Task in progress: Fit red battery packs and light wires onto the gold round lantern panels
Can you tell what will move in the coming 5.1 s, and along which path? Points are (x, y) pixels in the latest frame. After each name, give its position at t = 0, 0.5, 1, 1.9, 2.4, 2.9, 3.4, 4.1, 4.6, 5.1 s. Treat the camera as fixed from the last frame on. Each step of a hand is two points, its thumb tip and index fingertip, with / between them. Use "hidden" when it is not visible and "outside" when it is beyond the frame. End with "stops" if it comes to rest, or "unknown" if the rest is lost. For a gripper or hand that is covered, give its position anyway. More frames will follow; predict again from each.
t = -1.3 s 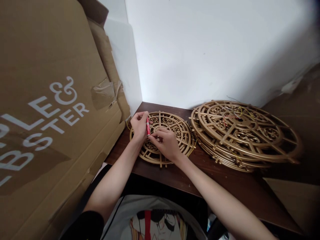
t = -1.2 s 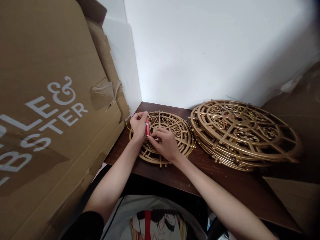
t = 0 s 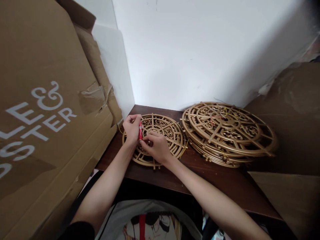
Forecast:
red battery: (141, 131) (140, 131) (140, 131) (144, 133) (146, 136) (144, 140) (142, 139) (142, 137) stops
thin light wire leads: (140, 140) (140, 140) (141, 141) (156, 119) (162, 119) (159, 124) (154, 124) stops
left hand: (142, 115)/(138, 117) (141, 115)/(138, 117) (141, 115)/(138, 117) (151, 117)/(149, 118) (159, 123)/(161, 121) (160, 124)/(159, 125) (154, 118)/(153, 119) (151, 118)/(150, 118) stops
right hand: (141, 141)/(142, 145) (142, 140)/(142, 143) (141, 141)/(142, 143) (163, 121)/(161, 121) (168, 118)/(165, 117) (172, 120)/(174, 111) (157, 131)/(152, 131) (151, 130)/(150, 132) (152, 127)/(151, 128) (155, 126)/(152, 127)

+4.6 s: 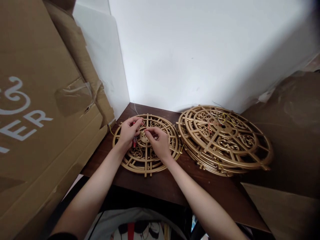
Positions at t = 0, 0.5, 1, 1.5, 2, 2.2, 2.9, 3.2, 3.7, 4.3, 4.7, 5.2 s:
thin light wire leads: (144, 127) (145, 127) (145, 127) (145, 127) (144, 127) (145, 127) (144, 127) (144, 129) (146, 127) (148, 126) (148, 126) (153, 127)
left hand: (144, 121)/(143, 120) (144, 120)/(142, 121) (144, 120)/(143, 121) (144, 120)/(143, 120) (145, 120)/(144, 120) (146, 119)/(145, 120) (145, 120)/(145, 122) (147, 120)/(146, 121) (146, 121)/(144, 122) (145, 122)/(139, 113) (146, 123)/(137, 109) (155, 129)/(154, 130)
right hand: (145, 132)/(143, 132) (148, 130)/(145, 131) (148, 131)/(146, 131) (146, 132)/(144, 132) (145, 133)/(142, 133) (144, 133)/(141, 134) (144, 132)/(142, 134) (144, 134)/(141, 136) (146, 131)/(144, 133) (151, 128)/(149, 131) (152, 128)/(150, 129) (155, 127)/(154, 127)

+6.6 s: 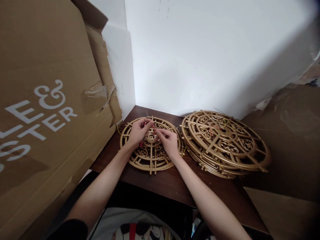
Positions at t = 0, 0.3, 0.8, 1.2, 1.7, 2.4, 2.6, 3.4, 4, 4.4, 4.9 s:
red battery: (142, 143) (142, 143) (144, 140) (146, 138) (145, 139) (145, 140) (144, 136) (144, 133) (144, 133) (145, 134) (145, 135)
thin light wire leads: (154, 128) (154, 128) (156, 126) (158, 125) (158, 127) (158, 127) (152, 128) (144, 142) (146, 142) stops
left hand: (154, 122)/(153, 124) (155, 122)/(153, 124) (153, 122)/(151, 120) (157, 125)/(155, 122) (159, 129)/(160, 126) (158, 127)/(157, 124) (151, 121)/(149, 119) (146, 119)/(145, 120) (147, 120)/(144, 122) (146, 123)/(144, 126) (146, 123)/(143, 126)
right hand: (156, 131)/(153, 131) (155, 131)/(154, 131) (159, 129)/(158, 130) (160, 128)/(159, 128) (160, 129)/(158, 129) (161, 128)/(159, 127) (155, 132)/(153, 131) (145, 144)/(146, 147) (148, 142)/(148, 147) (147, 143)/(149, 148) (147, 144)/(150, 149)

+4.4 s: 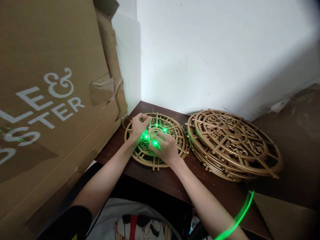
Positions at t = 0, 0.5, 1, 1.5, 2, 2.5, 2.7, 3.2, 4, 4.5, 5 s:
red battery: (150, 130) (150, 132) (146, 128) (147, 135) (150, 139) (154, 130) (156, 125) (156, 124) (151, 120) (147, 119) (144, 118)
thin light wire leads: (150, 139) (151, 140) (156, 132) (161, 124) (163, 126) (164, 125) (165, 125) (166, 126) (156, 127) (156, 130) (163, 129)
left hand: (151, 119)/(149, 121) (151, 119)/(147, 122) (149, 115)/(146, 118) (159, 119)/(155, 121) (163, 124)/(163, 124) (163, 123)/(165, 123) (165, 128)/(166, 126) (164, 128)/(164, 123) (161, 123)/(158, 117) (158, 120)/(154, 115) (155, 120)/(149, 113)
right hand: (151, 139)/(153, 144) (151, 140)/(154, 145) (159, 132)/(157, 138) (166, 125)/(162, 126) (163, 127)/(160, 130) (168, 124)/(167, 125) (168, 125)/(167, 124) (170, 124)/(168, 124) (155, 136)/(153, 130) (156, 134)/(156, 136) (168, 125)/(169, 129)

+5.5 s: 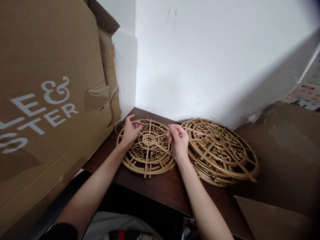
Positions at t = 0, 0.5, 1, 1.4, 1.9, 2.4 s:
red battery: (137, 125) (146, 126) (147, 128) (147, 128) (147, 129) (147, 130)
thin light wire leads: (166, 127) (159, 129) (155, 132) (155, 131) (157, 132) (159, 129)
left hand: (143, 126)/(135, 116) (154, 128)/(153, 125) (157, 133)/(155, 126) (156, 132)/(155, 126) (157, 134)/(156, 127) (157, 130)/(157, 123)
right hand: (170, 126)/(169, 127) (161, 131)/(160, 131) (156, 134)/(155, 133) (158, 133)/(156, 133) (159, 132)/(158, 132) (161, 131)/(160, 131)

